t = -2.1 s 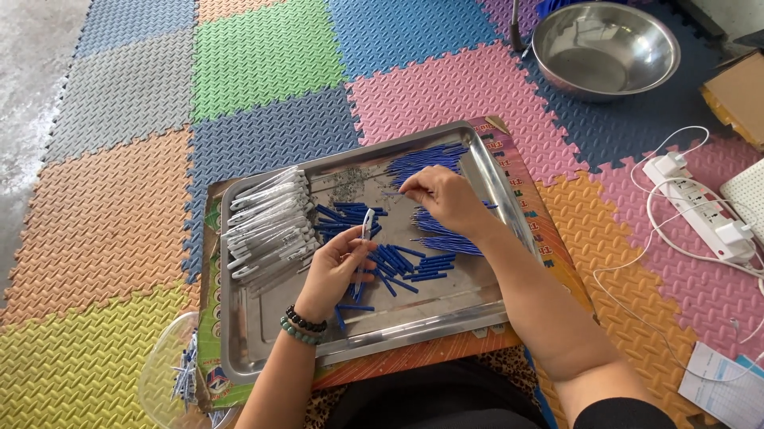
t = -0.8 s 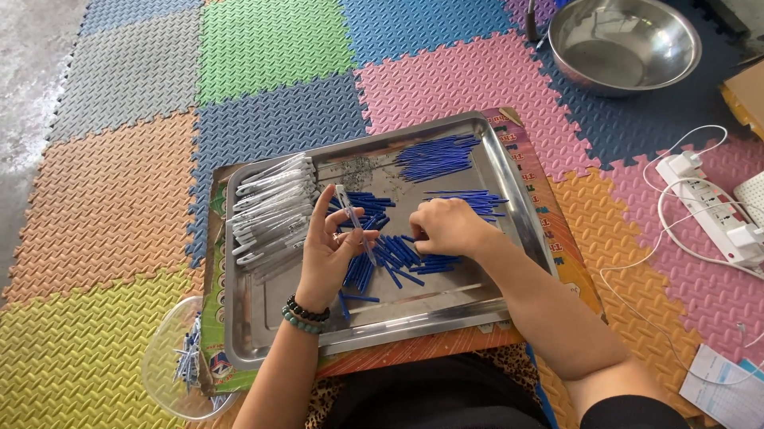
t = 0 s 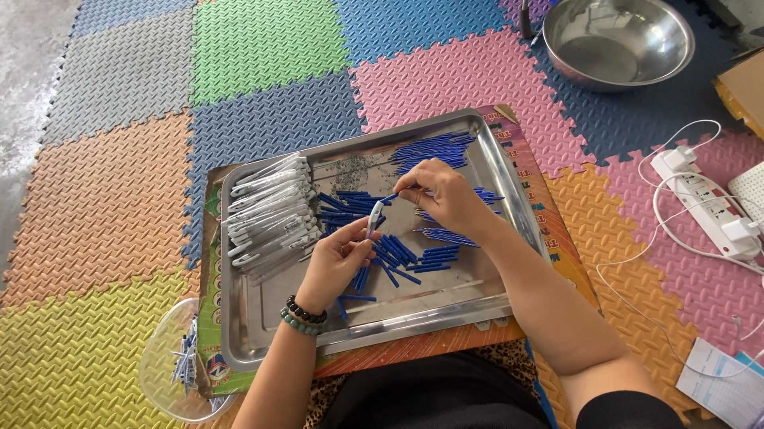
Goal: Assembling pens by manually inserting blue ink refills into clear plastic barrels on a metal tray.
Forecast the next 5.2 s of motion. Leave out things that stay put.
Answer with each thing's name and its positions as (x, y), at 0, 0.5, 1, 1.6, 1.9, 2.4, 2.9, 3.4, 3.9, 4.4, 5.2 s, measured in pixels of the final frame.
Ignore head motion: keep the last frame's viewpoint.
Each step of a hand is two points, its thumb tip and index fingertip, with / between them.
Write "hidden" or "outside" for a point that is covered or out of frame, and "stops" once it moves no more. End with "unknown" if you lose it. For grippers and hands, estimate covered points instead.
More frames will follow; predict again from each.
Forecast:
clear pen barrel with white clip: (369, 236) (376, 243) (376, 242) (377, 241) (376, 241) (378, 241) (379, 244) (380, 247) (383, 253) (384, 255) (189, 263)
left hand: (368, 244)/(369, 216) (375, 252)/(379, 222) (376, 252)/(380, 222) (376, 252)/(378, 222) (376, 251)/(378, 222) (376, 251)/(378, 224) (378, 253)/(380, 226) (378, 256)/(383, 230) (380, 264)/(387, 236) (382, 264)/(388, 235) (197, 296)/(183, 274)
right hand: (402, 193)/(396, 191) (401, 188)/(396, 176) (401, 186)/(397, 182) (399, 191)/(394, 193) (397, 194)/(397, 198) (393, 202)/(393, 208) (392, 204)/(395, 211) (394, 207)/(393, 209) (397, 212)/(397, 213) (395, 212)/(402, 212) (402, 194)/(390, 184)

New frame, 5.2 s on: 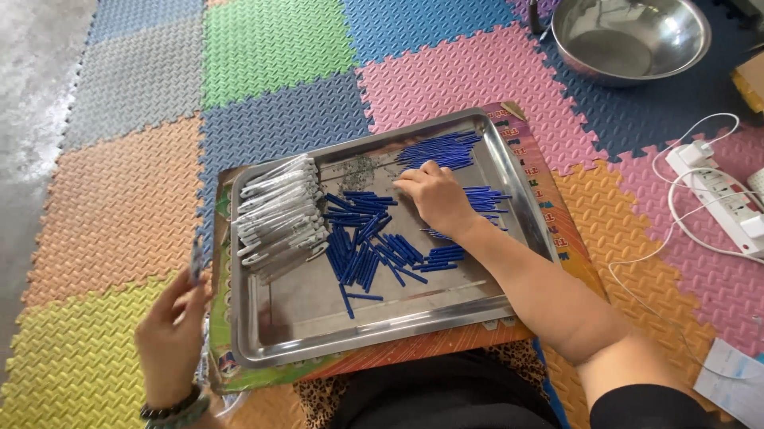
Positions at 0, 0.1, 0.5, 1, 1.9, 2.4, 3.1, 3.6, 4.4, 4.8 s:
clear pen barrel with white clip: (196, 262) (178, 297) hidden hidden hidden hidden hidden hidden hidden hidden
clear pen barrel with white clip: hidden hidden hidden (330, 225) (383, 236) (372, 239) (373, 241) (380, 242) (358, 228) (358, 228)
thin blue ink refill: hidden hidden hidden hidden hidden hidden (397, 198) (395, 216) hidden hidden
left hand: (203, 294)/(190, 272) (184, 323)/(175, 306) (209, 276)/(198, 259) (328, 237)/(328, 219) (385, 237)/(384, 214) (373, 229)/(373, 207) (375, 230)/(377, 212) (381, 240)/(387, 220) (350, 222)/(329, 183) (352, 223)/(332, 182)
right hand: (407, 192)/(394, 182) (411, 189)/(408, 184) (412, 187)/(416, 184) (401, 180)/(397, 175) (389, 199)/(389, 197) (458, 193)/(459, 191) (403, 190)/(404, 191) (395, 206)/(389, 204) (390, 215)/(389, 209) (396, 199)/(387, 192)

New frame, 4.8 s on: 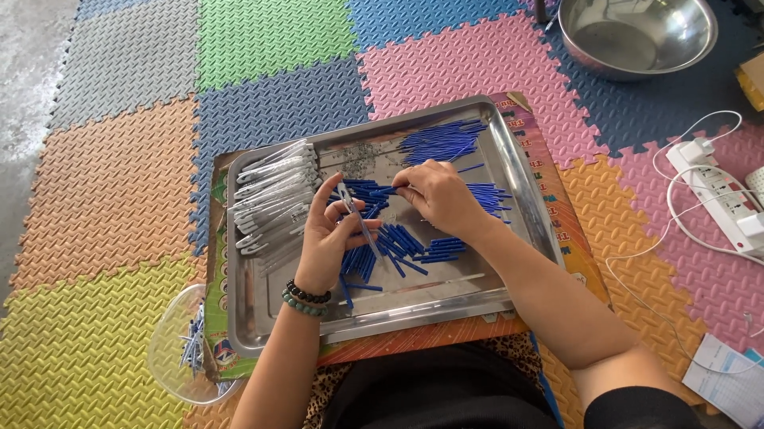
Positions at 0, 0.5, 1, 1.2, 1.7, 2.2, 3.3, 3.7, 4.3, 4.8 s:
clear pen barrel with white clip: (359, 220) (369, 232) (368, 219) (371, 217) (376, 216) (381, 209) (200, 254) hidden hidden hidden
clear pen barrel with white clip: hidden hidden hidden hidden hidden hidden hidden hidden (269, 223) (272, 208)
left hand: (354, 216)/(334, 174) (371, 226)/(366, 192) (369, 223)/(373, 199) (371, 224)/(376, 201) (375, 228)/(376, 209) (374, 226)/(375, 208) (196, 283)/(194, 268) (170, 315)/(150, 305) (253, 255)/(248, 242) (272, 200)/(273, 193)
right hand: (399, 191)/(390, 184) (402, 182)/(393, 178) (405, 182)/(396, 178) (407, 186)/(402, 169) (403, 182)/(402, 173) (398, 188)/(396, 183) (409, 183)/(394, 173) (406, 185)/(408, 182) (411, 183)/(401, 170) (409, 179)/(399, 166)

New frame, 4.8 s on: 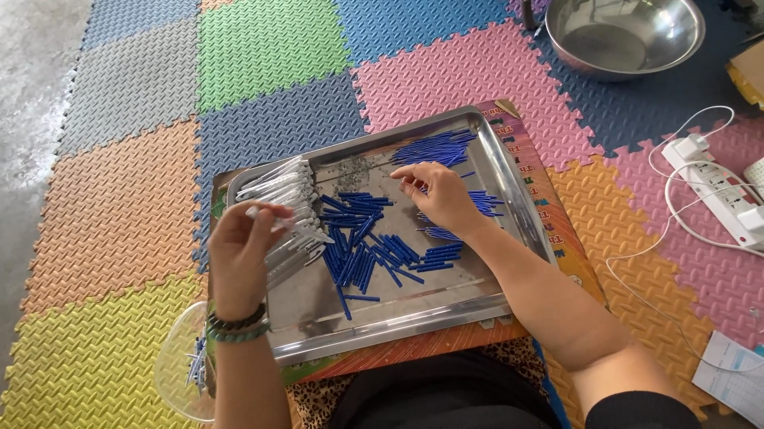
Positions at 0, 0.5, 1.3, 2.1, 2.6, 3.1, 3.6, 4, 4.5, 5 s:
clear pen barrel with white clip: (267, 219) (377, 244) (374, 239) (377, 250) (378, 252) (378, 258) (378, 251) (360, 232) (376, 250) (375, 249)
left hand: (266, 211)/(268, 205) (380, 233)/(379, 207) (376, 235)/(375, 208) (375, 233)/(374, 205) (376, 234)/(375, 205) (381, 240)/(381, 214) (380, 236)/(379, 207) (352, 217)/(338, 182) (374, 232)/(369, 196) (373, 231)/(370, 200)
right hand: (402, 186)/(392, 174) (385, 201)/(387, 189) (384, 211)/(380, 210) (450, 192)/(454, 189) (408, 191)/(408, 188) (408, 189)/(406, 186) (392, 202)/(374, 185) (405, 283)/(410, 266) (400, 196)/(394, 195) (399, 196)/(397, 189)

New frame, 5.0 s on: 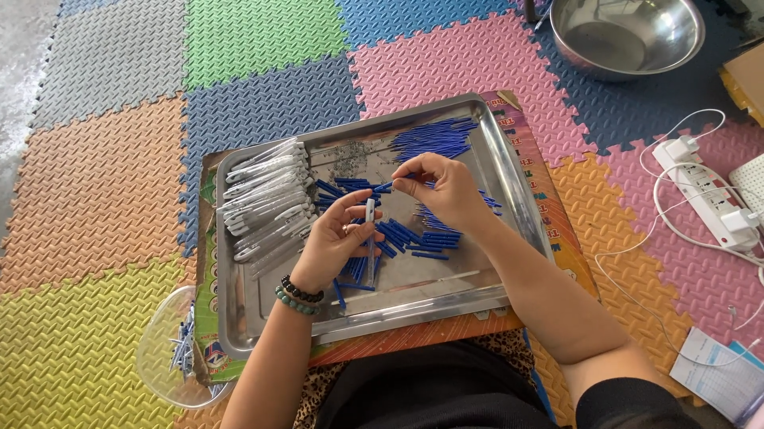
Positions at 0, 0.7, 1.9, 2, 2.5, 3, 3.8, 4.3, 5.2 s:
clear pen barrel with white clip: (370, 240) (378, 251) (376, 245) (375, 248) (373, 249) (340, 208) hidden hidden hidden
clear pen barrel with white clip: hidden hidden hidden hidden hidden hidden hidden (292, 236) (366, 238)
short blue pen plunger: (383, 186) (394, 210) hidden hidden hidden hidden hidden hidden hidden
left hand: (369, 222)/(367, 190) (382, 240)/(386, 209) (376, 232)/(381, 209) (377, 233)/(381, 209) (373, 230)/(379, 209) (336, 206)/(337, 184) (149, 290)/(123, 274) (293, 251)/(292, 236) (375, 232)/(364, 193)
right hand: (397, 186)/(395, 179) (399, 203)/(396, 197) (386, 202)/(387, 203) (387, 204)/(387, 206) (385, 204)/(383, 204) (392, 192)/(393, 184) (407, 180)/(397, 169) (402, 176)/(393, 168) (374, 198)/(372, 198)

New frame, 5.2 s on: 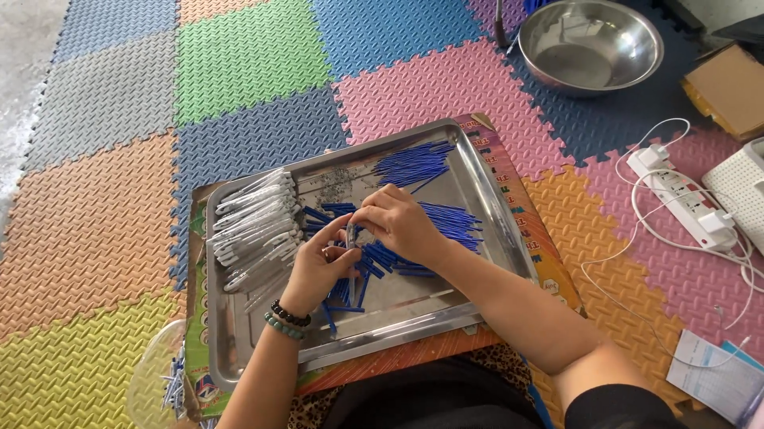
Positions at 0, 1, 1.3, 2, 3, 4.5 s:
left hand: (359, 253)/(348, 216) (359, 260)/(352, 222) (360, 259)/(354, 223) (354, 250)/(342, 215) (349, 244)/(345, 219) (343, 247)/(336, 215)
right hand: (356, 221)/(353, 221) (361, 226)/(359, 221) (365, 229)/(357, 223) (408, 191)/(400, 183) (383, 212)/(375, 209) (381, 256)/(379, 250)

